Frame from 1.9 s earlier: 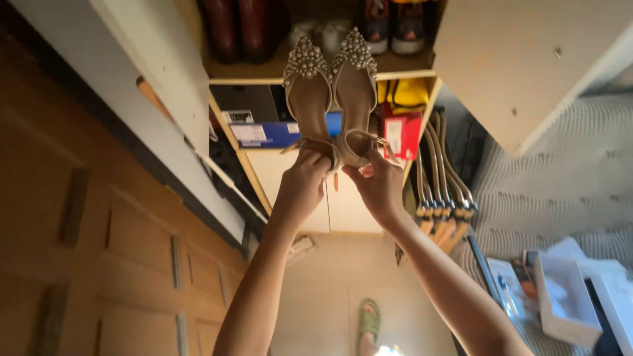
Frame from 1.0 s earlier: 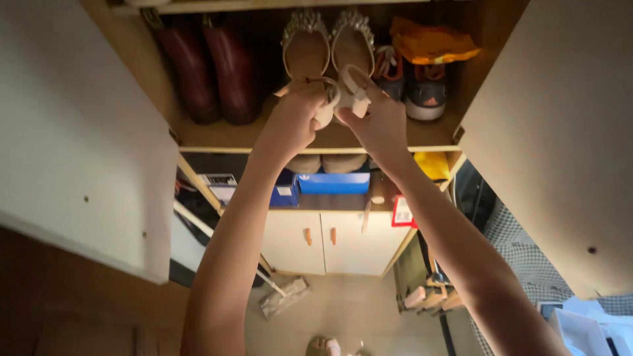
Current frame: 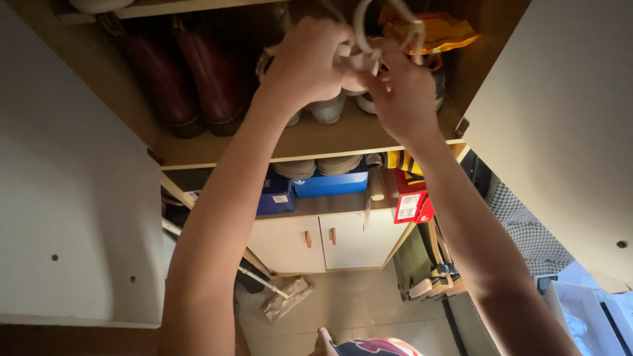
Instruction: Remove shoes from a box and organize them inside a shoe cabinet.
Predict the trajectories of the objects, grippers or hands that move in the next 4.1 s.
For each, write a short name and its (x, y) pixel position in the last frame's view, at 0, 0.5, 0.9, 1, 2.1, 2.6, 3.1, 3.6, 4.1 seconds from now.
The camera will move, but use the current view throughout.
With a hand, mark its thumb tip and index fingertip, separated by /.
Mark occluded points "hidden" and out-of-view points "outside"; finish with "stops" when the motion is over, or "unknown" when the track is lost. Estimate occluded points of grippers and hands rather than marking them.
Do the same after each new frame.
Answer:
pair of beige pearl-studded heels: (361, 44) (379, 55) (366, 90) (376, 114) (347, 190) (284, 157) (258, 149) (265, 124) (260, 126)
pair of gray pointed heels: (315, 109) (315, 109) (315, 109) (315, 109) (315, 109) (315, 109) (319, 76) (324, 93) (331, 147)
left hand: (356, 81)/(353, 57) (386, 62)/(381, 37) (539, 75)/(557, 47) (579, 41)/(568, 28) (366, 245)/(343, 215) (303, 197)/(276, 188) (274, 167)/(252, 166) (275, 138)/(253, 140) (268, 135)/(249, 140)
right hand: (358, 73)/(370, 50) (302, 144)/(390, 80) (422, 143)/(434, 103) (464, 149)/(454, 112) (378, 153)/(340, 142) (304, 90)/(308, 87) (307, 105)/(306, 90) (316, 148)/(317, 122) (350, 173)/(345, 152)

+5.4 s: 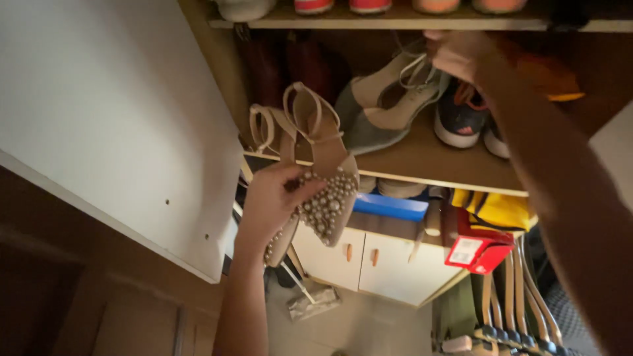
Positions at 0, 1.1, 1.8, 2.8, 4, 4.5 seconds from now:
pair of beige pearl-studded heels: (312, 173) (322, 171) (406, 102) (410, 93) (414, 94) (387, 106)
pair of gray pointed heels: (388, 107) (388, 106) hidden (409, 136) hidden hidden
left hand: (324, 185)/(307, 178) (328, 184)/(311, 181) (422, 122)/(401, 115) (391, 133)/(371, 96) (392, 153)/(379, 120) (311, 241)/(286, 230)
right hand: (446, 55)/(449, 54) (355, 130)/(359, 120) (401, 172)/(450, 115) (417, 136)/(452, 104) (420, 138)/(435, 116) (419, 239)/(422, 223)

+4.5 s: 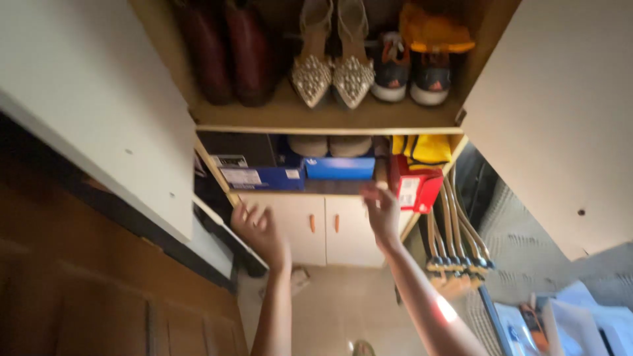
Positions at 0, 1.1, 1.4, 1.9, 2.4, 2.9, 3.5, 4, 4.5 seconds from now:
left hand: (269, 211)/(243, 203) (128, 250)/(43, 250) (176, 216)/(116, 203) (316, 57)/(307, 5) outside outside outside outside outside
right hand: (367, 194)/(368, 180) (318, 175)/(311, 162) (354, 124)/(347, 105) outside outside outside outside outside outside

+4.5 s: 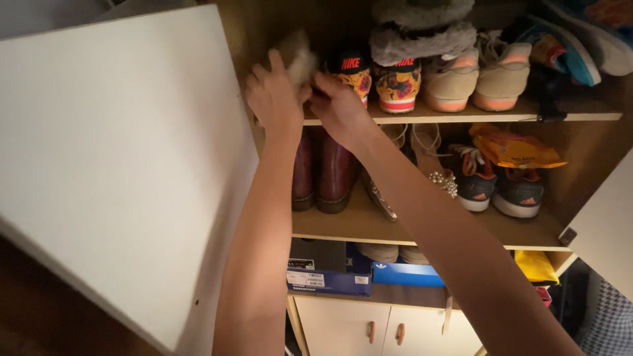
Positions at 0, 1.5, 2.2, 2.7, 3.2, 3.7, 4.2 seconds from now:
pair of gray fuzzy slippers: (421, 27) (354, 49) (298, 40) (307, 35) (280, 30) stops
pair of cream slippers: (292, 64) (264, 79) stops
pair of blue patterned slippers: (574, 42) (574, 42) (574, 42) (574, 42) (574, 42) (551, 31) (572, 76)
left hand: (303, 94)/(275, 59) (336, 90)/(354, 65) (295, 60)/(281, 21) (308, 45)/(276, 15) (517, 100)/(532, 75) (518, 109)/(526, 93) (497, 123)/(503, 117)
right hand: (318, 75)/(307, 73) (392, 49)/(363, 48) (314, 44)/(319, 44) (321, 101)/(328, 78) (539, 74)/(585, 28) (548, 60)/(579, 17) (585, 123)/outside

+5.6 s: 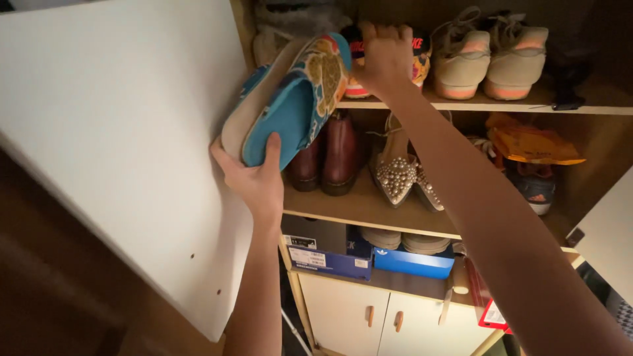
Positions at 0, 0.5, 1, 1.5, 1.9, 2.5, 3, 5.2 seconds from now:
pair of blue patterned slippers: (287, 104) (297, 78) (352, 13) (373, 1) (388, 4) (388, 4) (388, 4) hidden
black folded umbrella: (567, 79) (567, 79) (567, 79) (574, 50) (572, 64) (623, 38) outside hidden
left hand: (274, 134)/(226, 125) (282, 112)/(247, 110) (346, 55)/(333, 15) (351, 44)/outside (452, 71)/(472, 37) (519, 88)/(535, 46) (583, 65)/(581, 51) (465, 222)/(478, 211)
right hand: (355, 53)/(361, 23) (348, 80)/(367, 36) (388, 69)/(406, 29) (558, 58)/(586, 31) (549, 75)/(570, 62) (597, 57)/outside (608, 36)/outside (612, 101)/(609, 95)

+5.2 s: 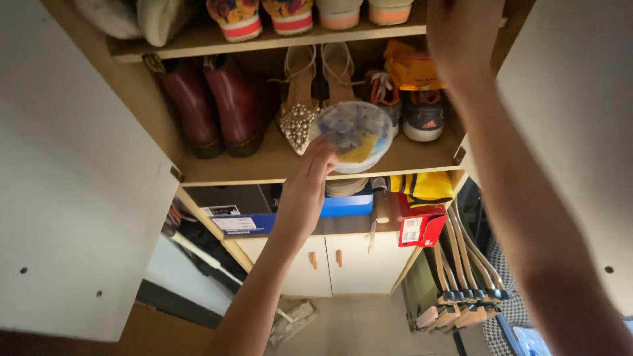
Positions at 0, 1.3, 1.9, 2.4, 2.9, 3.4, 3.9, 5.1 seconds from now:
round clear plastic container: (351, 135) (236, 164) (232, 163) (232, 163) (232, 163) (232, 163) (241, 167) (234, 168)
small desiccant packet: hidden hidden hidden (253, 101) (196, 73) hidden hidden hidden
left hand: (327, 169)/(334, 155) (237, 178)/(224, 164) (218, 126)/(211, 107) (213, 72)/(188, 63) (204, 93)/(199, 88) (201, 95)/(194, 85) (226, 156)/(225, 140) (143, 73)/(134, 68)
right hand: (437, 11)/(435, 4) (277, 163)/(273, 152) (259, 151)/(263, 148) (261, 107)/(259, 105) (214, 81)/(201, 65) (224, 92)/(215, 67) (229, 93)/(215, 62) (172, 73)/(160, 58)

